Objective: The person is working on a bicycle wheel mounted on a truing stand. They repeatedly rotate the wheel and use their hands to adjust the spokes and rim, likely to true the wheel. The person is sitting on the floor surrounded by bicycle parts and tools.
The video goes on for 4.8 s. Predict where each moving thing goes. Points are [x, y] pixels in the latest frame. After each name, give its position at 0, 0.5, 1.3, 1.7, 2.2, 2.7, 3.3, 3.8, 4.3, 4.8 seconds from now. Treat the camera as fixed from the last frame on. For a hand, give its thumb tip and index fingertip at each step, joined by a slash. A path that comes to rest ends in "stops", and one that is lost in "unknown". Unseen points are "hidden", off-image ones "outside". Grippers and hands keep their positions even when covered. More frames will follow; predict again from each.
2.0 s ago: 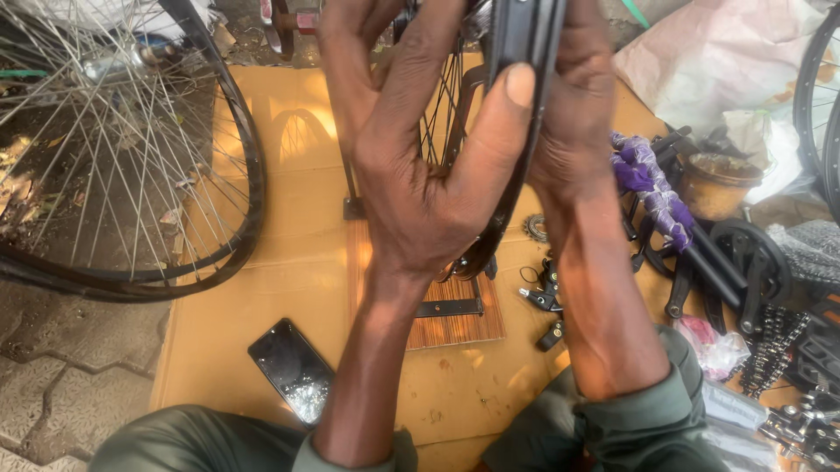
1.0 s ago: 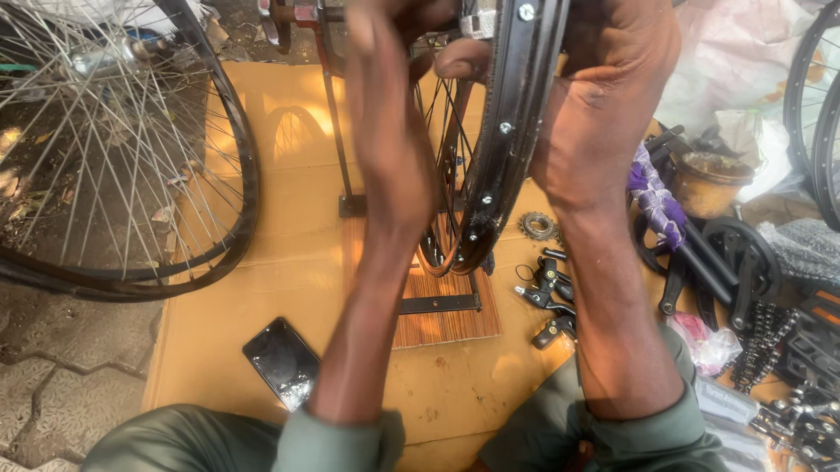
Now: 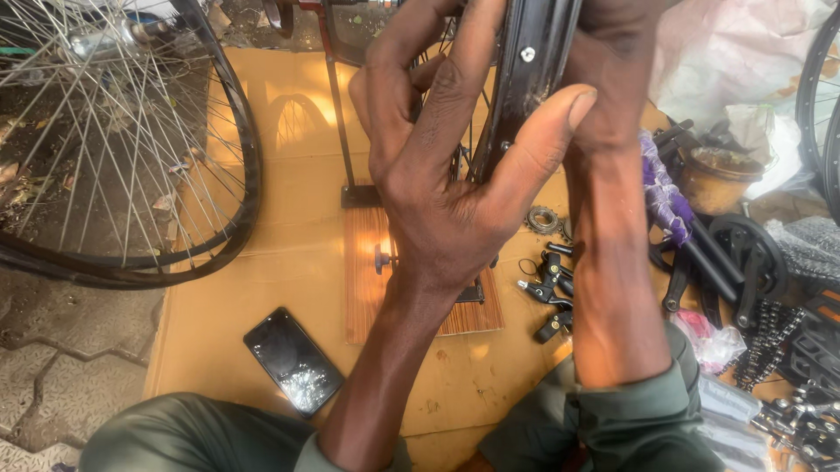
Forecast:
black-rimmed bicycle wheel with black hub: [514, 79] [517, 30] [510, 106] [499, 111] [505, 87] [516, 85] [520, 90] [506, 92] [514, 86] [512, 81]
left hand: [575, 106]/[490, 15] [542, 63]/[501, 4] outside/[501, 8] outside [548, 174]/[469, 59] [545, 147]/[454, 44] [493, 164]/[426, 49] [532, 193]/[486, 120] [568, 124]/[491, 12] [568, 119]/[479, 5]
right hand: [522, 5]/outside [487, 23]/[497, 2] [528, 18]/[543, 14] [480, 56]/[522, 43] [511, 58]/[540, 5] [521, 58]/[520, 13] [469, 29]/[506, 20] [518, 14]/[520, 50] [480, 48]/[500, 60] [496, 27]/[527, 16]

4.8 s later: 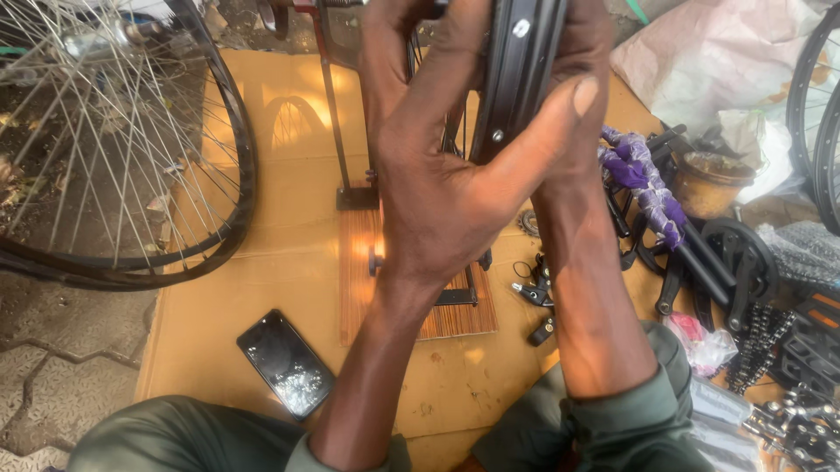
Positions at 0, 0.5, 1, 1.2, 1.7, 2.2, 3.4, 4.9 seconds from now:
black-rimmed bicycle wheel with black hub: [505, 85] [497, 112] [490, 103] [498, 86] [505, 91] [501, 85] [513, 89] [506, 90]
left hand: [560, 123]/[472, 10] outside/[493, 35] [518, 233]/[452, 147] [530, 188]/[455, 79] [537, 146]/[463, 37] [541, 141]/[465, 36] [536, 135]/[476, 41] [558, 124]/[486, 17]
right hand: [489, 32]/[520, 21] [500, 68]/[529, 62] [508, 24]/outside [506, 85]/[530, 28] [487, 58]/outside [493, 44]/[504, 10] [518, 35]/[518, 12] [518, 72]/[523, 3]

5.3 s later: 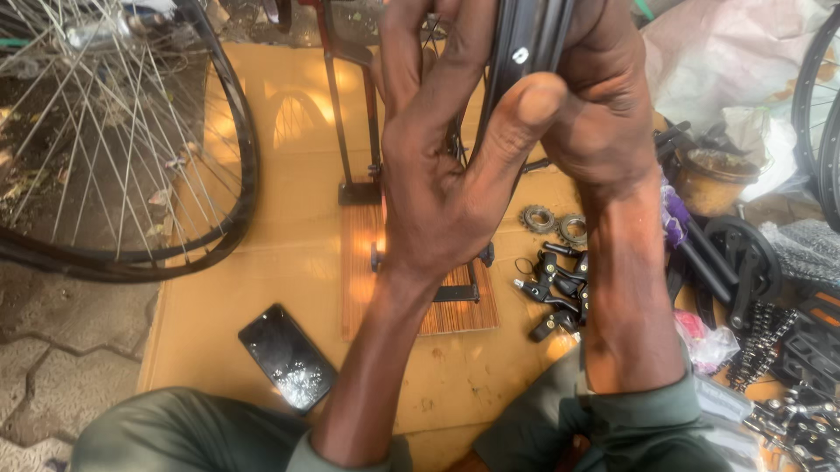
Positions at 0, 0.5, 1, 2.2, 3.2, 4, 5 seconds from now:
black-rimmed bicycle wheel with black hub: [512, 59] [485, 85] [426, 157] [436, 169] [432, 169] [442, 169] [407, 167]
round silver spoke wrench: hidden hidden [502, 268] [485, 280] [482, 285] stops
left hand: [540, 112]/[484, 18] [528, 123]/[489, 64] [341, 179]/[388, 200] [450, 252]/[417, 243] [450, 258]/[421, 254] [412, 253]/[401, 226] [421, 272]/[415, 255]
right hand: [513, 96]/[533, 57] [508, 99]/[536, 64] [493, 288]/[508, 279] [475, 294]/[484, 285] [472, 299]/[482, 290] [470, 302]/[483, 290] [468, 304]/[476, 291]

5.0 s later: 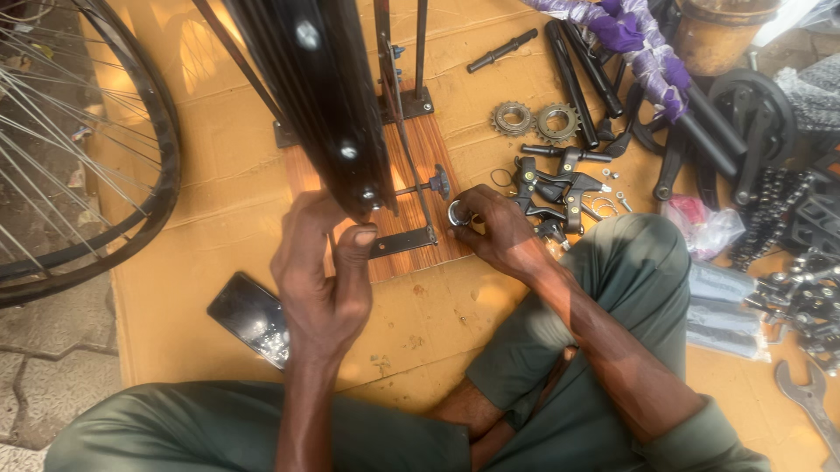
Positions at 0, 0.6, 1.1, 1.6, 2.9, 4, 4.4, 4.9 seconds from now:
black-rimmed bicycle wheel with black hub: [328, 98] [349, 77] [363, 33] outside outside outside outside outside
round silver spoke wrench: [458, 212] [477, 173] hidden hidden hidden hidden hidden hidden
left hand: [372, 223]/[366, 202] [385, 217]/[374, 192] [414, 203]/[343, 137] [455, 4]/outside [438, 102]/outside outside [445, 26]/outside outside
right hand: [451, 231]/[457, 217] [468, 196]/[484, 164] [415, 137]/[401, 74] outside outside outside outside outside

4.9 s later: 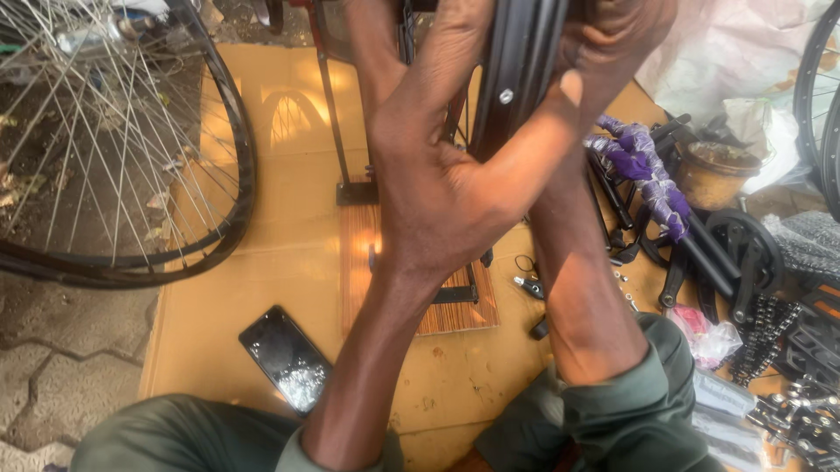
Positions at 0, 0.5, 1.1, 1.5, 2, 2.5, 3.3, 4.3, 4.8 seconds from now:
black-rimmed bicycle wheel with black hub: [507, 79] [485, 122] [427, 162] [455, 170] [471, 171] [474, 172] [464, 175] [423, 166] [419, 169]
round silver spoke wrench: hidden hidden [525, 267] [508, 270] [510, 269] [507, 271] [535, 242] [520, 253] [512, 257]
left hand: [555, 88]/[524, 9] [537, 145]/[492, 71] [348, 216]/[385, 200] [359, 212]/[395, 193] [376, 218]/[407, 211] [387, 224]/[414, 217] [392, 248]/[413, 226] [334, 206]/[366, 150] [385, 231]/[390, 205]

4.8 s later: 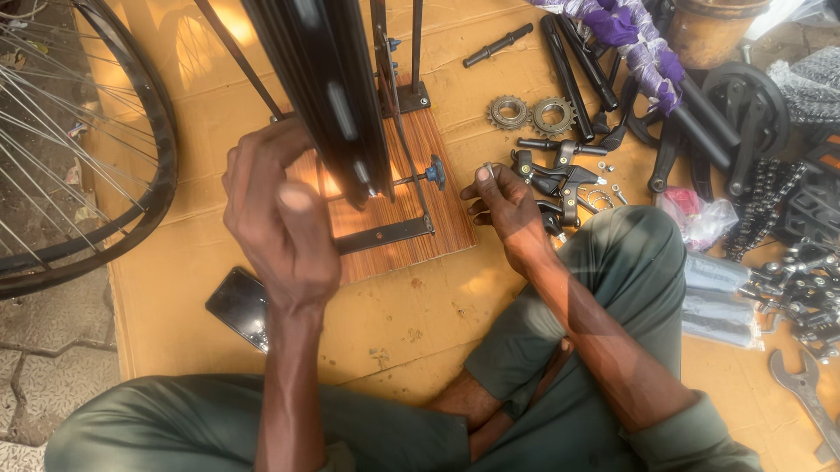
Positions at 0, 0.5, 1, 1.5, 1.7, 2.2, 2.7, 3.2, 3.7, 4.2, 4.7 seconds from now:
black-rimmed bicycle wheel with black hub: [335, 92] [336, 88] [339, 89] [340, 86] [338, 87] [335, 83] [314, 63] [294, 53] [323, 54] outside outside
round silver spoke wrench: [488, 170] [484, 173] [481, 176] [479, 175] [478, 176] [473, 179] [486, 153] [445, 141] [409, 139] hidden hidden
left hand: [300, 183]/[320, 142] [363, 215]/[347, 166] [384, 198]/[354, 189] [379, 196]/[356, 199] [325, 203]/[320, 172] [373, 197]/[364, 168] [378, 212]/[352, 172] [374, 204]/[350, 178] [381, 202]/[360, 185] [384, 77]/outside outside
right hand: [479, 167]/[469, 185] [473, 170]/[465, 188] [471, 173]/[462, 193] [468, 173]/[460, 192] [466, 174]/[459, 194] [463, 179]/[457, 195] [467, 181]/[494, 136] [443, 175]/[461, 93] [416, 168]/[405, 102] outside outside

